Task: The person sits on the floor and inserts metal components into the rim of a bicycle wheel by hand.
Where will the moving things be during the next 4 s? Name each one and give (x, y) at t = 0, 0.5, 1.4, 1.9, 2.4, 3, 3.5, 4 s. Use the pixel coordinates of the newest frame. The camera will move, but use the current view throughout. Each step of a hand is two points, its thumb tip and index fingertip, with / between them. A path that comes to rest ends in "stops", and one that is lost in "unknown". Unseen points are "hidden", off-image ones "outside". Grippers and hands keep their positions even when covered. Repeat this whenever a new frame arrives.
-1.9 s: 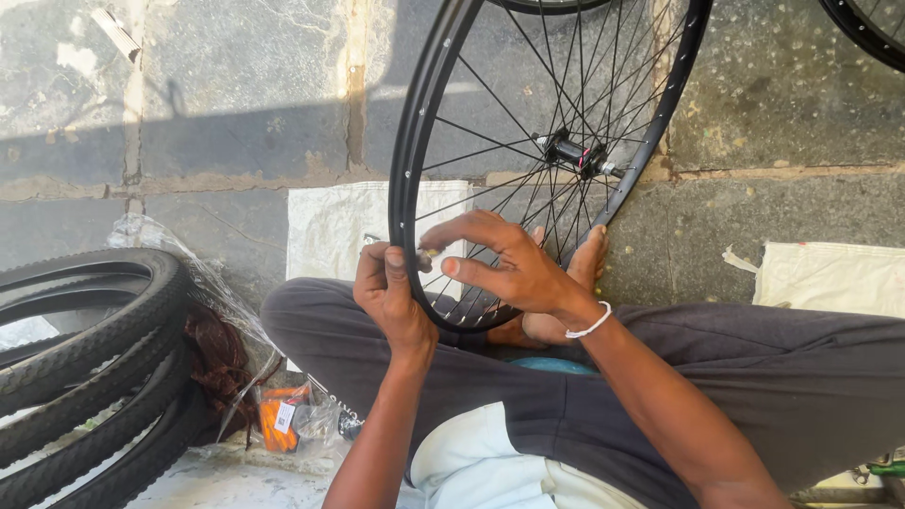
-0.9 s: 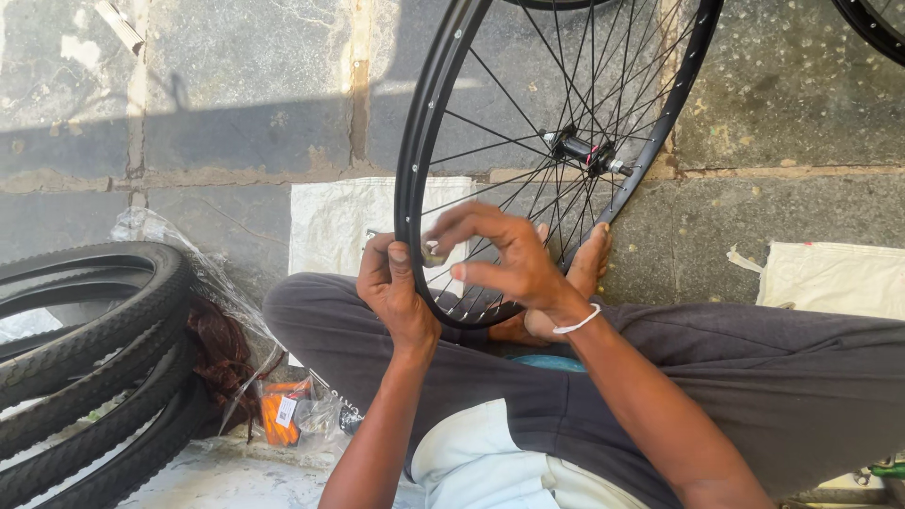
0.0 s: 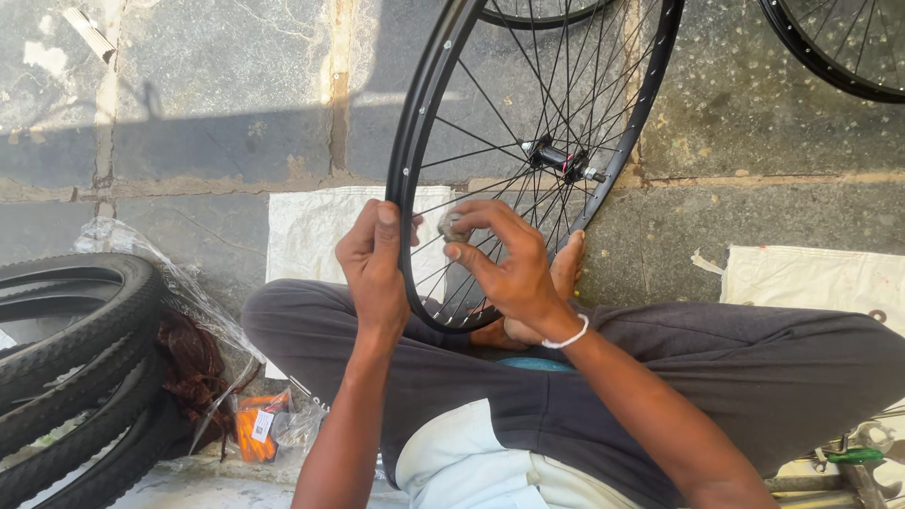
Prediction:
small round metal spoke wrench: (452, 226) (421, 263) (422, 253) (428, 250) (425, 251) (421, 232) (412, 234) (409, 236)
left hand: (377, 215)/(409, 234) (383, 256)/(413, 243) (384, 251)/(404, 242) (389, 251)/(405, 242) (389, 250)/(405, 244) (357, 204)/(395, 214) (375, 238)/(388, 239) (380, 239)/(392, 232)
right hand: (445, 248)/(458, 224) (435, 277)/(426, 248) (426, 278)/(417, 238) (426, 269)/(423, 216) (428, 261)/(428, 228) (421, 254)/(430, 231) (426, 266)/(409, 209) (419, 259)/(409, 217)

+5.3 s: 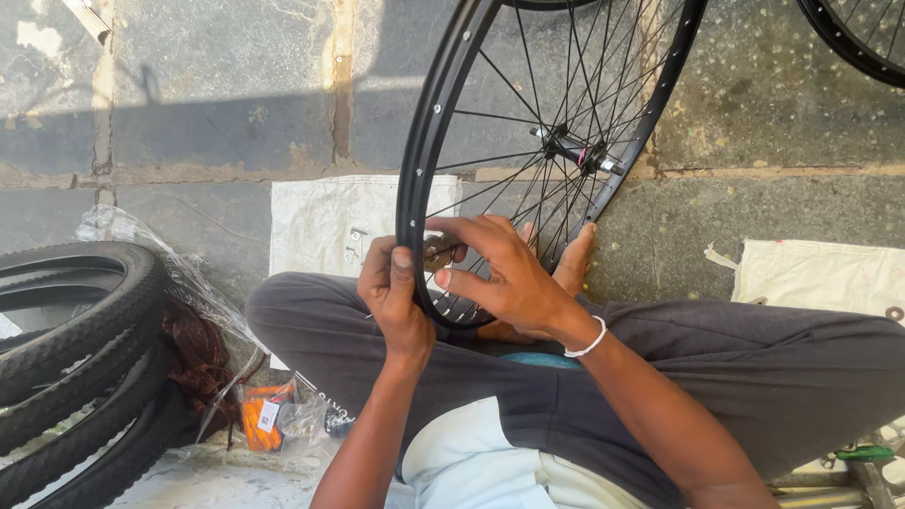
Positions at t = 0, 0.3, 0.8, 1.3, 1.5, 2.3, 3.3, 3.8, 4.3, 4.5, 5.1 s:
small round metal spoke wrench: (437, 250) (440, 252) (435, 249) (435, 245) (440, 247) (428, 238) (427, 240) (426, 241) (432, 235) (471, 206) (445, 247)
left hand: (399, 250)/(419, 250) (396, 247)/(414, 243) (396, 244)/(417, 241) (397, 244)/(418, 241) (401, 247)/(419, 243) (369, 211)/(403, 224) (389, 239)/(404, 232) (391, 235)/(405, 232) (385, 226)/(400, 222) (380, 187)/(413, 206) (404, 244)/(417, 249)
right hand: (449, 279)/(441, 240) (435, 274)/(433, 230) (437, 265)/(439, 221) (440, 271)/(434, 228) (441, 258)/(441, 224) (434, 264)/(438, 237) (431, 253)/(424, 199) (436, 265)/(427, 220) (436, 254)/(437, 224) (463, 229)/(472, 201) (452, 262)/(446, 215)

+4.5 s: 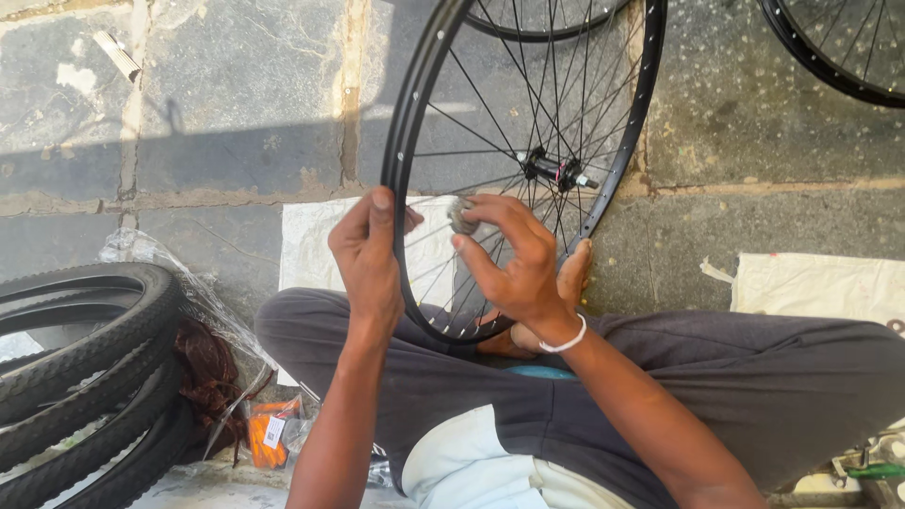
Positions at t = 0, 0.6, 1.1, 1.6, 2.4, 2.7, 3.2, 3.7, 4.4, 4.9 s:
black spoked bicycle wheel: (546, 167) (562, 166) (556, 165) (557, 164) (560, 164) stops
small round metal spoke wrench: (461, 216) (438, 256) (432, 252) (432, 245) (432, 237) (450, 234) (450, 224) (425, 241) (430, 230) (447, 263)
left hand: (376, 198)/(408, 218) (400, 253)/(414, 259) (396, 251)/(415, 247) (398, 247)/(417, 243) (399, 246)/(418, 247) (394, 240)/(421, 237) (403, 242)/(416, 250) (392, 244)/(401, 233) (372, 226)/(395, 216) (409, 265)/(426, 265)
right hand: (454, 238)/(462, 212) (445, 270)/(439, 226) (442, 272)/(437, 240) (439, 274)/(432, 233) (434, 275)/(425, 222) (443, 256)/(451, 225) (435, 254)/(441, 213) (426, 255)/(417, 217) (432, 253)/(441, 226) (455, 286)/(449, 242)

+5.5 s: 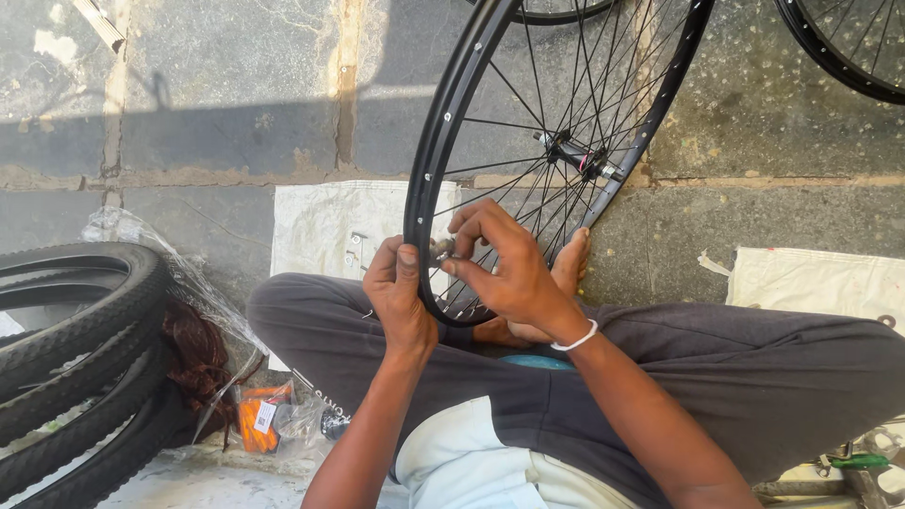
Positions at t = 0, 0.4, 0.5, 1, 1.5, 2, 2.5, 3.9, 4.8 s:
small round metal spoke wrench: (443, 250) (446, 246) (440, 243) (442, 242) (444, 242) (474, 218) (419, 245) (430, 233) (481, 202)
left hand: (405, 248)/(421, 241) (402, 246)/(420, 240) (401, 244)/(420, 240) (405, 241)/(420, 238) (409, 239)/(427, 238) (404, 209)/(416, 238) (383, 238)/(401, 244) (396, 236)/(407, 231) (393, 205)/(422, 228)
right hand: (445, 273)/(448, 239) (452, 261)/(448, 220) (446, 272)/(440, 229) (446, 255)/(444, 217) (445, 264)/(440, 221) (461, 240)/(478, 217) (433, 260)/(417, 230) (431, 257)/(425, 222) (473, 227)/(485, 194)

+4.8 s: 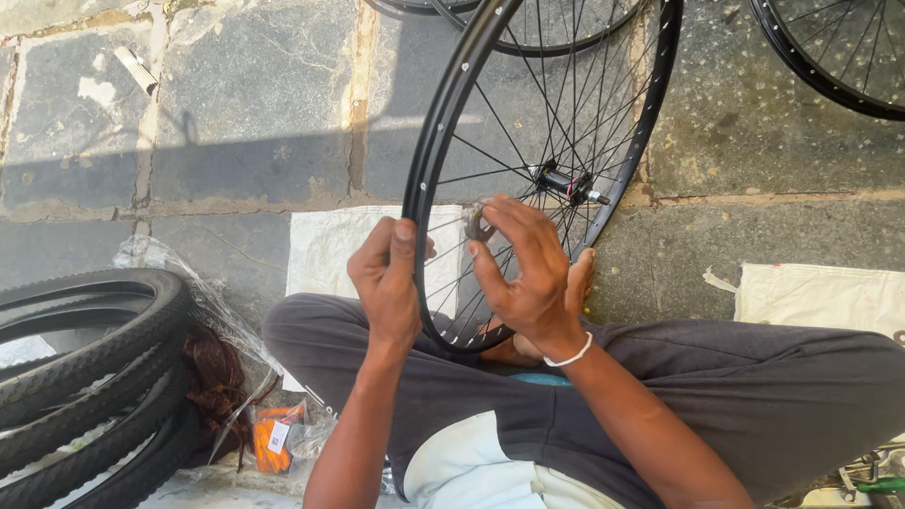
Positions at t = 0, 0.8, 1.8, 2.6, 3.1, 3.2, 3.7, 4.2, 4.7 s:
small round metal spoke wrench: (479, 223) (435, 273) (441, 263) (438, 264) (436, 263) (433, 267) (447, 230) (428, 251) (429, 243)
left hand: (397, 228)/(426, 249) (401, 266)/(428, 261) (404, 264)/(420, 256) (404, 263)/(421, 256) (382, 242)/(410, 243) (387, 229)/(415, 239) (391, 253)/(418, 267) (395, 254)/(406, 246) (399, 248)/(409, 244)
right hand: (473, 247)/(483, 216) (438, 271)/(436, 257) (444, 288)/(443, 253) (443, 288)/(436, 253) (435, 284)/(438, 259) (431, 276)/(435, 256) (439, 259)/(444, 226) (426, 261)/(424, 219) (436, 274)/(426, 232)

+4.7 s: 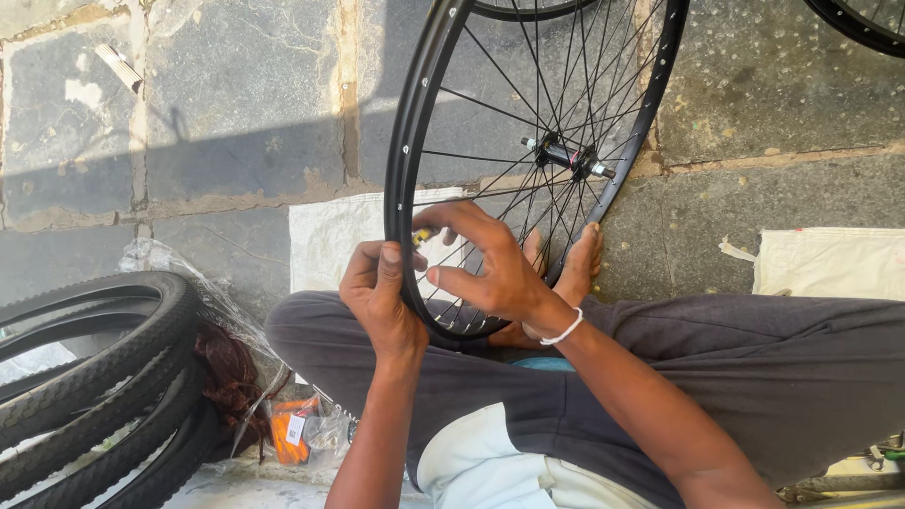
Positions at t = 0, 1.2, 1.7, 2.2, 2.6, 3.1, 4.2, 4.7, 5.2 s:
small round metal spoke wrench: (423, 236) (445, 271) (442, 263) (431, 262) (433, 257) (443, 249) (433, 251) (460, 221) (414, 265)
left hand: (391, 244)/(402, 237) (402, 269)/(421, 259) (403, 266)/(419, 258) (399, 261)/(419, 256) (399, 258)/(421, 253) (405, 257)/(424, 244) (401, 247)/(422, 239) (388, 228)/(421, 245) (376, 264)/(410, 274)
right hand: (432, 268)/(418, 224) (444, 288)/(437, 247) (451, 276)/(445, 236) (438, 286)/(435, 251) (443, 276)/(441, 249) (444, 265)/(439, 228) (435, 259)/(435, 237) (454, 246)/(460, 212) (422, 276)/(414, 247)

